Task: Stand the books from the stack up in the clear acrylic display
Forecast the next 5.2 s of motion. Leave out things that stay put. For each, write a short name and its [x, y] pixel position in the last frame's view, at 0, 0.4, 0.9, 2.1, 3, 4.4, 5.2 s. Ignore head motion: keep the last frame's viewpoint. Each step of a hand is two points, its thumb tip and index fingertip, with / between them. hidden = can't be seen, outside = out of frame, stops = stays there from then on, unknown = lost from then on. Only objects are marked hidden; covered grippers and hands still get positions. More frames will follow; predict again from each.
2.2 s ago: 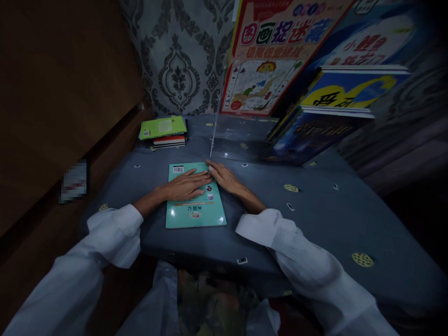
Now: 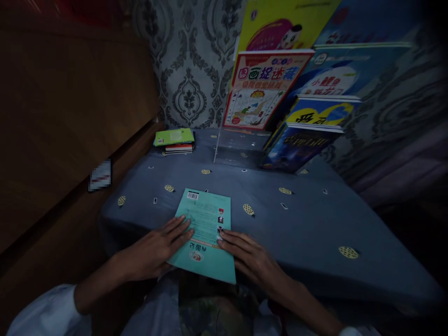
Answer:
teal and white Journey to the West paperback: [203, 231] [208, 211] [208, 178] [206, 192] stops
left hand: [169, 258]/[196, 230] [177, 205]/[185, 192] [184, 167]/[185, 166] [186, 180]/[188, 170] [186, 181]/[189, 172] [217, 188]/[228, 183] [220, 219]/[234, 219]
right hand: [229, 258]/[215, 239] [240, 217]/[230, 211] [228, 181]/[224, 185] [206, 190]/[198, 185] [215, 177]/[214, 169] [222, 166]/[217, 165] [221, 169]/[217, 165]

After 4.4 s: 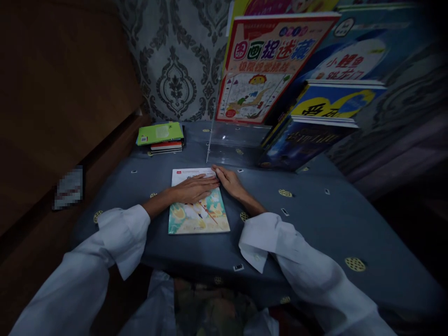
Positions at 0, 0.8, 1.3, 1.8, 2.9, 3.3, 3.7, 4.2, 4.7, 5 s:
left hand: [209, 194]/[221, 187] [213, 236]/[229, 233] [210, 236]/[226, 233] [209, 230]/[213, 222] [190, 218]/[185, 192] [188, 235]/[187, 205] [189, 234]/[187, 205] [189, 234]/[187, 204] [186, 196]/[182, 179] [186, 185]/[182, 171]
right hand: [215, 169]/[209, 166] [214, 172]/[209, 166] [209, 187]/[205, 176] [213, 214]/[208, 197] unknown

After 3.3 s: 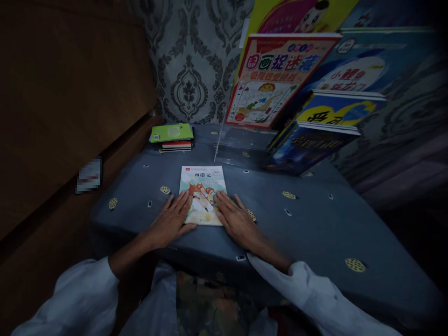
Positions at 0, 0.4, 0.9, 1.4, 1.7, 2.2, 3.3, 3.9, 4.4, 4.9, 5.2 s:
teal and white Journey to the West paperback: [203, 194] [205, 194] [205, 194] [203, 195] [203, 194] [203, 194] [203, 194] [203, 194] [202, 194] [205, 194] [211, 190]
left hand: [195, 225]/[195, 199] [196, 224]/[195, 198] [196, 224]/[195, 198] [194, 190]/[191, 176] [194, 181]/[191, 168] [194, 181]/[191, 169] [221, 205]/[228, 192] [202, 219]/[210, 203] [193, 183]/[188, 175] [194, 173]/[192, 174] [200, 164]/[207, 171]
right hand: [216, 211]/[210, 197] [191, 196]/[182, 185] [202, 179]/[205, 168] [208, 176]/[212, 167] [208, 178]/[212, 168] [214, 204]/[214, 185] [214, 216]/[226, 186] [216, 222]/[218, 195] [211, 210]/[215, 190] [214, 208]/[218, 188] [224, 193]/[228, 181]

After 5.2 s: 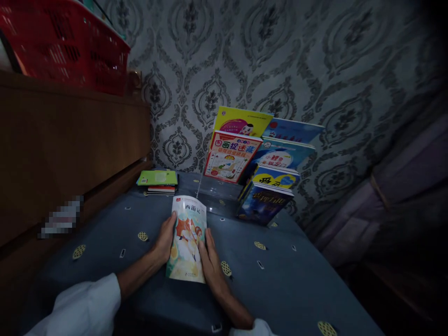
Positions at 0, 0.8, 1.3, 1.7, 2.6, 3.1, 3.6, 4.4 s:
teal and white Journey to the West paperback: [188, 237] [197, 234] [210, 217] [209, 226] [189, 250] stops
left hand: [180, 210]/[186, 217] [187, 235]/[184, 203] [200, 221]/[193, 191] [198, 224]/[192, 201] [177, 231]/[174, 217] [182, 228]/[184, 219] [182, 229]/[184, 219] [189, 236]/[191, 223]

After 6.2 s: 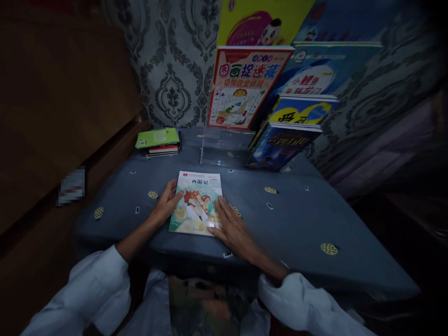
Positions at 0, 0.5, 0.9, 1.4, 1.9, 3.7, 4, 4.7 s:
teal and white Journey to the West paperback: [198, 202] [198, 202] [202, 199] [212, 192] [217, 175] [245, 76] [243, 78] [248, 79]
left hand: [183, 190]/[179, 180] [187, 184]/[185, 185] [184, 178]/[187, 182] [186, 167]/[192, 167] [198, 157]/[193, 163] [224, 55]/[218, 69] [219, 60]/[217, 70] [236, 47]/[239, 19]
right hand: [209, 228]/[211, 201] [211, 228]/[215, 199] [220, 212]/[222, 191] [235, 196]/[234, 177] [242, 177]/[240, 173] unknown

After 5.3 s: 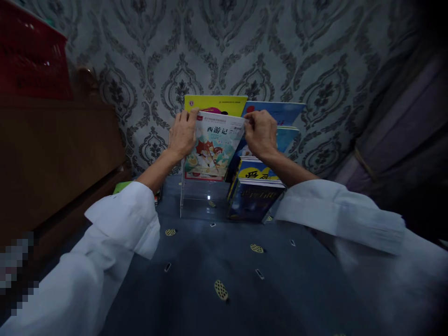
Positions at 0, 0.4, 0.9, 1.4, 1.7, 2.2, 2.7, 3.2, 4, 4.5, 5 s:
teal and white Journey to the West paperback: [213, 147] [213, 148] [210, 148] [210, 150] [213, 150] [213, 151] [209, 157] stops
left hand: [201, 124]/[200, 110] [204, 123]/[204, 111] [199, 121]/[198, 112] [200, 122]/[201, 113] [203, 122]/[205, 115] [202, 121]/[204, 116] [194, 129]/[196, 124] [185, 139]/[185, 128] [185, 143]/[187, 140] [190, 133]/[191, 129] [194, 133]/[191, 121]
right hand: [244, 122]/[241, 121] [245, 121]/[243, 124] [241, 124]/[240, 125] [240, 128]/[241, 130] [238, 126]/[239, 130] [237, 137]/[243, 137] [228, 139]/[233, 139] [231, 143]/[231, 128] [226, 156]/[227, 143] [221, 153]/[225, 143] [222, 155]/[226, 141]

